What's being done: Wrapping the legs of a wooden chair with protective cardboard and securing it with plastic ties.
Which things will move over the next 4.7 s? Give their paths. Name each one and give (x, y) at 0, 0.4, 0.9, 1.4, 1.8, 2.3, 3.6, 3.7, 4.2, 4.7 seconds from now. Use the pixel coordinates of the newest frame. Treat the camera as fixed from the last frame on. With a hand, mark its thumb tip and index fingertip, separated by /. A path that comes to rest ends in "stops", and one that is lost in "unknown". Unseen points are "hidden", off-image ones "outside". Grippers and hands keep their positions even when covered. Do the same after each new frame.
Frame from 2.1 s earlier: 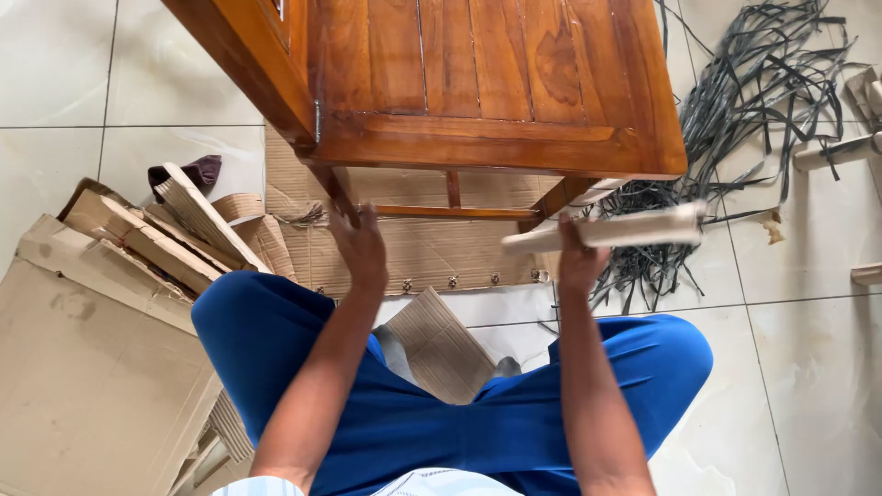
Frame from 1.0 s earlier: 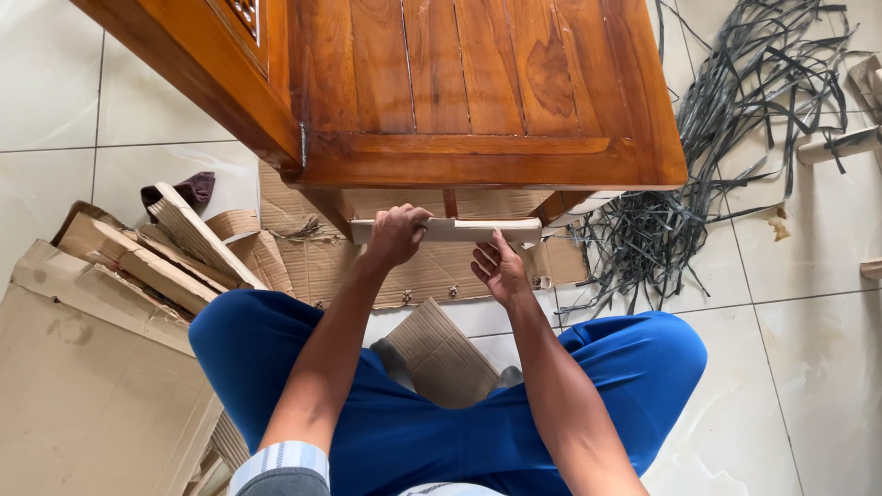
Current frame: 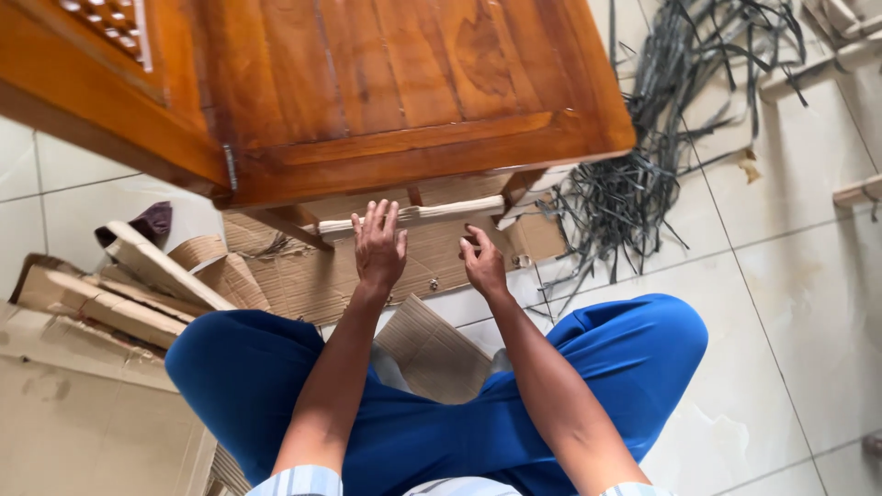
black plastic tie: hidden hidden (604, 233) (533, 260) (460, 276) (468, 265) (484, 219) (485, 218) (486, 222) (489, 211)
left hand: (402, 234)/(395, 205) (471, 274)/(478, 267) (462, 291)/(462, 288) (485, 278)/(487, 276) (465, 263)/(466, 266) (476, 265)/(473, 258) (474, 217)/(471, 210) (479, 214)/(467, 215) (488, 198)/(476, 206) (488, 208)/(469, 218)
right hand: (463, 241)/(466, 227) (538, 257)/(540, 252) (588, 246)/(589, 242) (529, 267)/(521, 263) (461, 311)/(460, 308) (468, 277)/(470, 267) (493, 224)/(493, 214) (490, 223)/(492, 214) (491, 223)/(493, 214) (498, 205)/(489, 209)

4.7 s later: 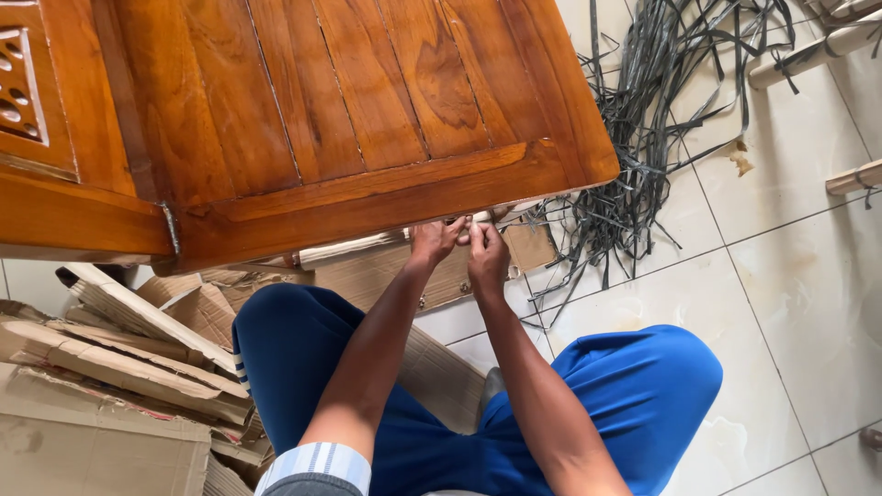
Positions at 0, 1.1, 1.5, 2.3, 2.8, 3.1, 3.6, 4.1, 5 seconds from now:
left hand: (466, 222)/(448, 233) (462, 217)/(444, 235) (459, 219)/(451, 224) (469, 228)/(469, 219) (467, 237)/(469, 224) (470, 235)/(473, 226) (470, 230)/(471, 222) (476, 230)/(473, 224) (450, 212)/(445, 220)
right hand: (474, 226)/(465, 229) (480, 237)/(476, 232) (456, 237)/(463, 224) (471, 252)/(466, 243) (465, 240)/(462, 237) (478, 236)/(476, 231) (470, 237)/(470, 236) (486, 227)/(475, 234) (482, 240)/(478, 241)

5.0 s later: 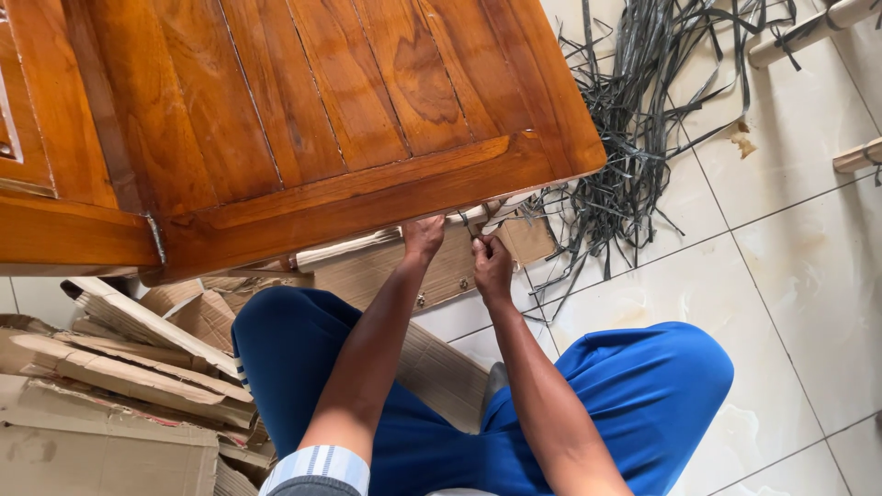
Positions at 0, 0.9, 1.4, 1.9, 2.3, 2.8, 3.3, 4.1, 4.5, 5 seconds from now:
left hand: (446, 213)/(441, 221) (456, 226)/(448, 223) (462, 228)/(438, 246) (459, 227)/(436, 247) (461, 225)/(438, 244) (469, 227)/(446, 238) (462, 222)/(441, 236) (454, 219)/(457, 213) (465, 218)/(460, 208) (473, 229)/(470, 203)
right hand: (478, 239)/(473, 240) (464, 222)/(463, 221) (464, 223)/(468, 223) (459, 229)/(459, 224) (460, 233)/(459, 227) (462, 228)/(460, 224) (462, 234)/(464, 231) (462, 249)/(463, 251) (513, 264)/(513, 262) (550, 284)/(561, 279)

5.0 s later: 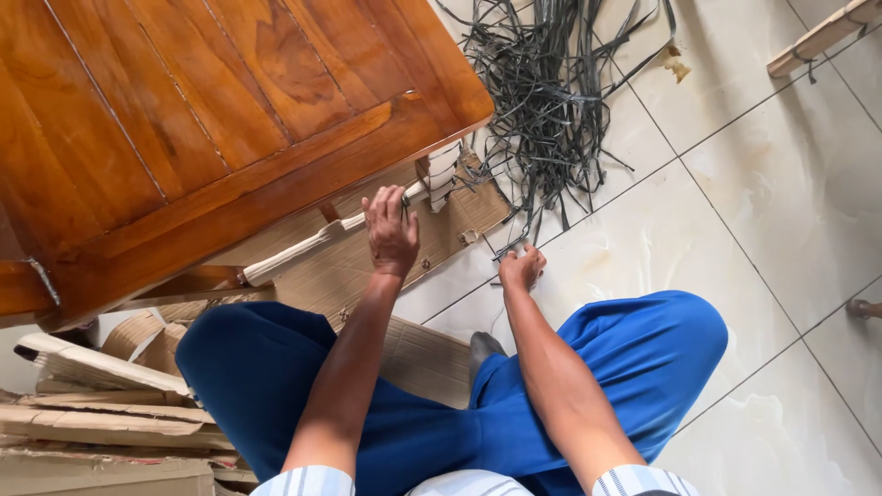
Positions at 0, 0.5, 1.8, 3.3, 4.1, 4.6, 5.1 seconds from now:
folded cardboard strip: (335, 229) (335, 229) (335, 229) (312, 242) (326, 239) (308, 242) (307, 238)
black plastic tie: hidden (527, 210) (402, 267) (345, 246) (350, 243) (330, 237) (341, 227)
left hand: (415, 214)/(404, 188) (446, 279)/(442, 279) (410, 264)/(405, 257) (330, 227)/(331, 233) (351, 247)/(344, 239) (336, 233)/(334, 228) (340, 234)/(338, 227)
right hand: (513, 253)/(524, 246) (525, 221)/(525, 208) (414, 277)/(412, 262) (351, 242)/(350, 237) (343, 247)/(345, 240) (333, 250)/(331, 260) (347, 209)/(348, 216)

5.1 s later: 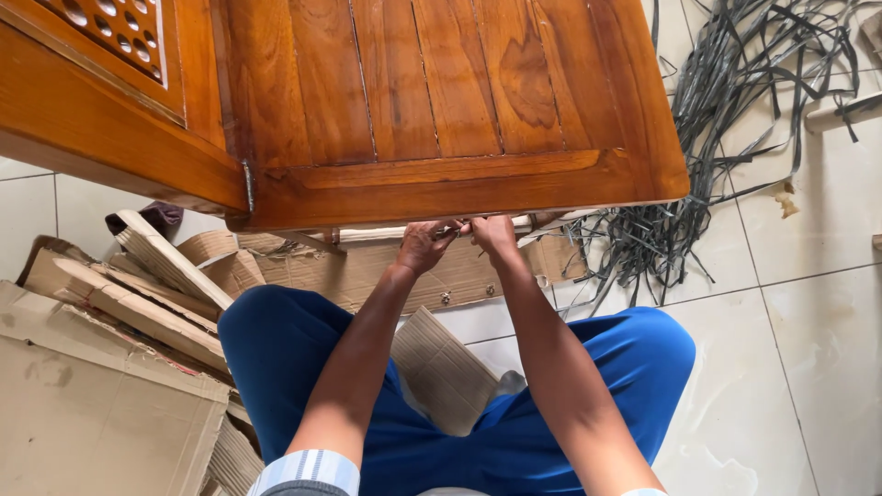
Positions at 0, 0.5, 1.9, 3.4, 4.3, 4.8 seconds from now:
left hand: (458, 234)/(459, 227) (458, 225)/(453, 228) (459, 224)/(451, 228) (464, 237)/(465, 230) (466, 236)/(461, 230) (454, 224)/(436, 241)
right hand: (469, 213)/(465, 220) (488, 230)/(473, 243) (456, 254)/(455, 246) (468, 231)/(467, 232) (469, 232)/(466, 232) (464, 239)/(463, 238)

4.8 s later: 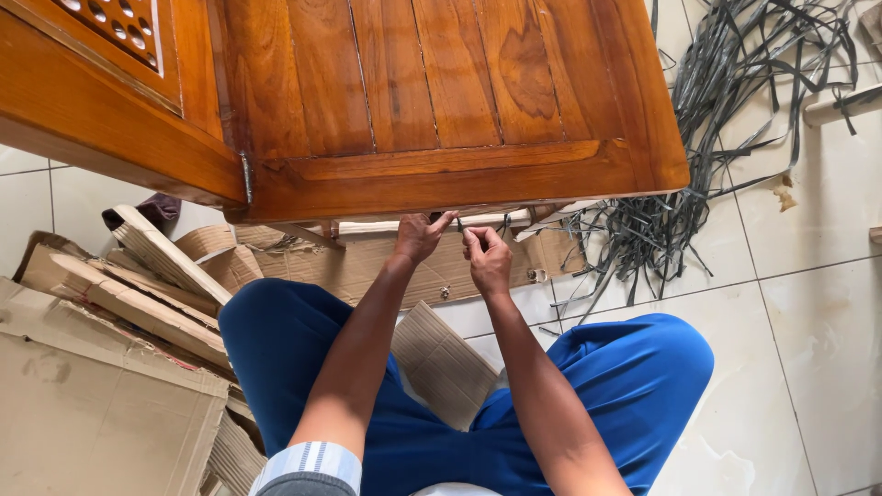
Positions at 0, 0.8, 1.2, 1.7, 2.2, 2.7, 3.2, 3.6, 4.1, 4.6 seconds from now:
left hand: (456, 216)/(437, 234) (445, 218)/(442, 216) (451, 220)/(438, 225) (467, 218)/(445, 240) (456, 231)/(464, 218) (455, 228)/(457, 222) stops

